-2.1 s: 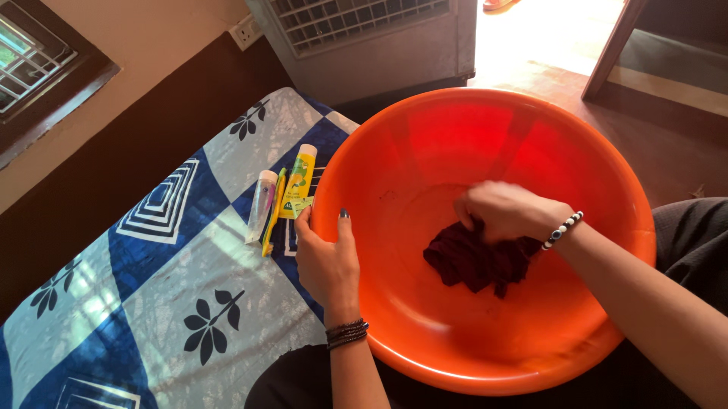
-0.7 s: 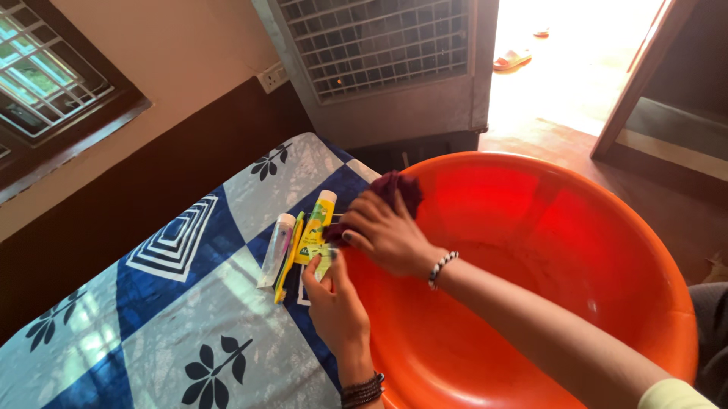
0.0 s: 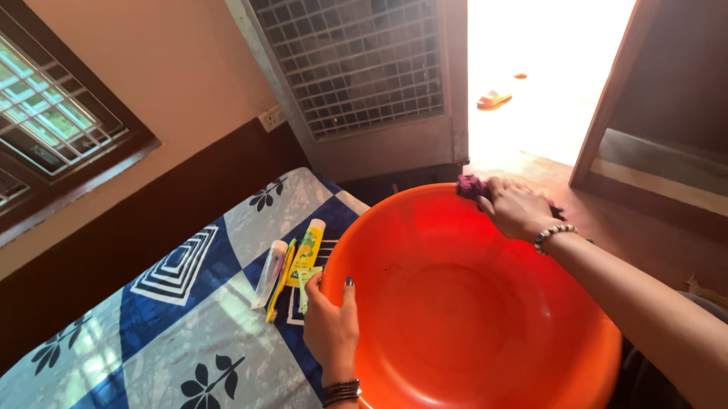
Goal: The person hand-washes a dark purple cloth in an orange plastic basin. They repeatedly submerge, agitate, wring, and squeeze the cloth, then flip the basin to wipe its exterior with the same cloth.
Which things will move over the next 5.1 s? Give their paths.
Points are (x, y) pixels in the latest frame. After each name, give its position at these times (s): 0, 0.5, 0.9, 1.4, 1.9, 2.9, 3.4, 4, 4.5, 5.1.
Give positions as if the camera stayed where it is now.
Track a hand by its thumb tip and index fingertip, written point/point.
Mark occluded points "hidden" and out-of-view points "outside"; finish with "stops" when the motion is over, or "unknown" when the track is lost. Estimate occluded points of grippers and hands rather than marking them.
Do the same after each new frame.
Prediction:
dark purple cloth: (495, 194) (584, 258) (617, 326) outside outside (395, 302) (439, 249) (421, 262) (393, 289) (474, 267)
left hand: (349, 282)/(320, 276) (347, 286)/(318, 279) (345, 292)/(315, 285) (345, 290)/(315, 284) (323, 284)/(320, 283) (347, 278)/(315, 286) (357, 282)/(319, 285) (360, 287)/(319, 285) (354, 295)/(318, 287) (354, 294)/(320, 287)
right hand: (481, 200)/(495, 192) (543, 304)/(584, 236) (546, 388)/(597, 318) outside outside/(374, 401) (381, 334)/(367, 304) (415, 269)/(413, 240) (406, 294)/(395, 265) (397, 324)/(372, 301) (450, 263)/(457, 244)

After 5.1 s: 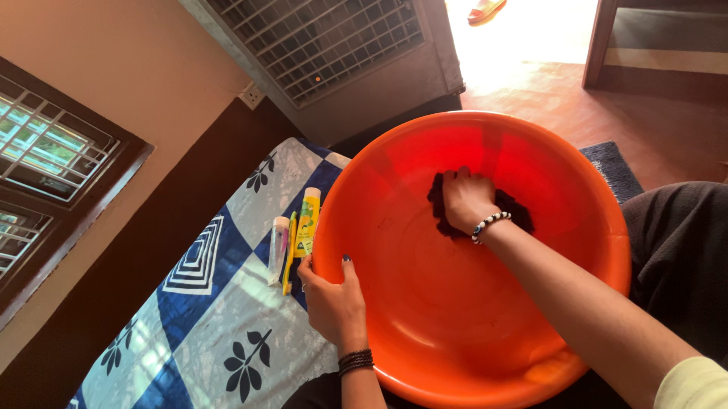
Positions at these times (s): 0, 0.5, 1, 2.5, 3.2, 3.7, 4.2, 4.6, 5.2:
dark purple cloth: (472, 207) (405, 281) (493, 205) (412, 255) (451, 194) (410, 221) (399, 235) (421, 206) (414, 219)
left hand: (344, 260)/(311, 259) (344, 262)/(310, 261) (343, 259)/(311, 259) (345, 258)/(312, 258) (344, 257)/(310, 257) (343, 257)/(311, 257) (343, 258)/(310, 258) (342, 257)/(310, 258) (329, 261)/(311, 259)
right hand: (446, 208)/(451, 187) (408, 286)/(385, 286) (457, 200)/(456, 198) (416, 261)/(390, 270) (432, 213)/(420, 194) (404, 236)/(388, 222) (405, 261)/(381, 237) (410, 227)/(398, 199) (422, 239)/(395, 218)

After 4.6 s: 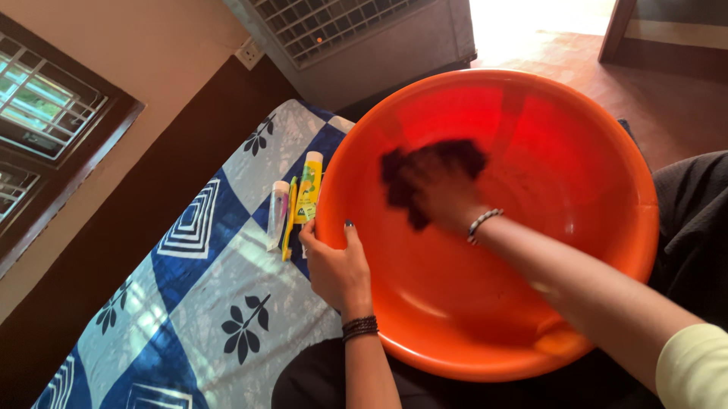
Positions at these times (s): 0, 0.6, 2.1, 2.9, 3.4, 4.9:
orange plastic basin: (486, 225) (484, 218) (465, 205) (441, 225) (457, 238) (428, 225)
dark purple cloth: (429, 176) (422, 188) (454, 322) (430, 347) (425, 163) (424, 131)
left hand: (347, 225)/(312, 224) (332, 228)/(314, 225) (299, 223)/(302, 208) (350, 205)/(329, 203) (361, 197)/(336, 190) (407, 184)/(377, 157)
right hand: (416, 197)/(405, 168) (430, 209)/(402, 187) (492, 336)/(483, 328) (470, 346)/(441, 343) (443, 190)/(423, 161) (431, 146)/(424, 119)

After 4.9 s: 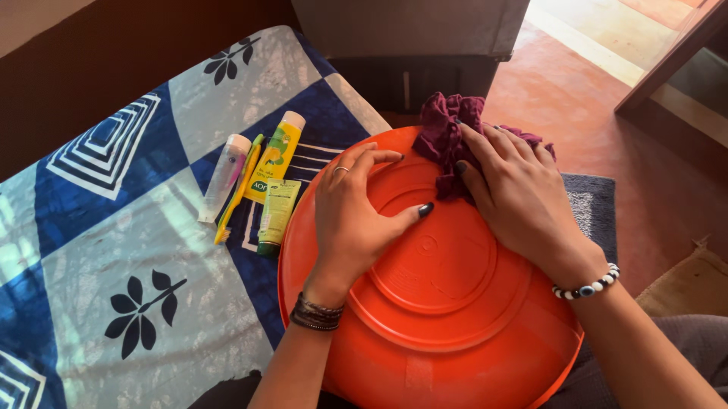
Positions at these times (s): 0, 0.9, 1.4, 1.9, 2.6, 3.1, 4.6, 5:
left hand: (421, 208)/(394, 159) (422, 220)/(399, 155) (432, 222)/(400, 158) (423, 222)/(398, 160) (417, 219)/(392, 157) (413, 211)/(390, 161) stops

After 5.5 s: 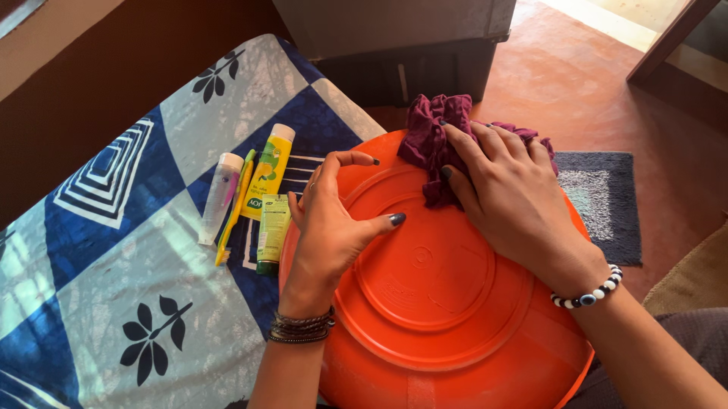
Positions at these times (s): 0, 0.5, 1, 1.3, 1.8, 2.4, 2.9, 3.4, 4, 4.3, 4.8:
orange plastic basin: (431, 282) (431, 281) (432, 280) (433, 281) (437, 281) (436, 281) (438, 281) (442, 280) (453, 293) (454, 283) (436, 281)
dark purple cloth: (453, 144) (453, 143) (453, 143) (454, 142) (454, 142) (454, 141) (454, 141) (459, 139) (459, 187) (400, 282) (418, 185)
left hand: (401, 220)/(368, 165) (402, 218)/(369, 167) (404, 216)/(371, 167) (402, 222)/(371, 168) (405, 219)/(373, 169) (408, 217)/(371, 162) (411, 219)/(375, 157) (405, 218)/(378, 161) (356, 179)/(357, 152) (345, 174)/(361, 160) (367, 177)/(372, 162)
right hand: (454, 171)/(454, 124) (453, 172)/(454, 124) (452, 171)/(454, 124) (453, 171)/(455, 124) (451, 171)/(455, 123) (450, 170)/(454, 122) (449, 169)/(455, 121) (453, 165)/(456, 120) (456, 231)/(439, 203) (407, 343)/(384, 312) (441, 227)/(427, 189)

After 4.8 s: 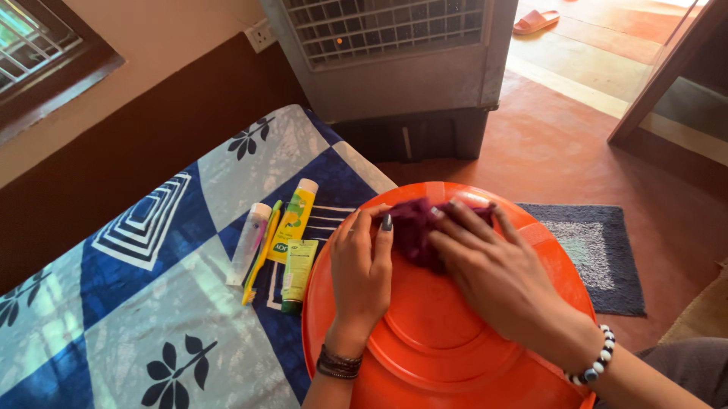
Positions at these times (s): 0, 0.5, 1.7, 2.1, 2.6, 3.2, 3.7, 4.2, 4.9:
orange plastic basin: (447, 312) (450, 315) (439, 330) (447, 317) (455, 321) (436, 322) (446, 314) (446, 310) (452, 315)
dark purple cloth: (427, 231) (427, 290) (480, 269) (429, 340) (333, 261) (427, 174) (521, 199) (498, 318) (377, 296)
left hand: (385, 223)/(388, 211) (389, 227)/(391, 216) (398, 236)/(363, 204) (351, 241)/(336, 225) (283, 241)/(326, 219) (319, 241)/(328, 232) (325, 236)/(336, 233) (325, 231)/(341, 233) (292, 235)/(338, 223)
right hand: (448, 266)/(434, 234) (418, 331)/(392, 304) (495, 315)/(495, 274) (450, 385)/(437, 352) (339, 308)/(334, 273) (428, 175)/(433, 177) (528, 239)/(529, 212) (512, 371)/(508, 333) (363, 349)/(352, 304)

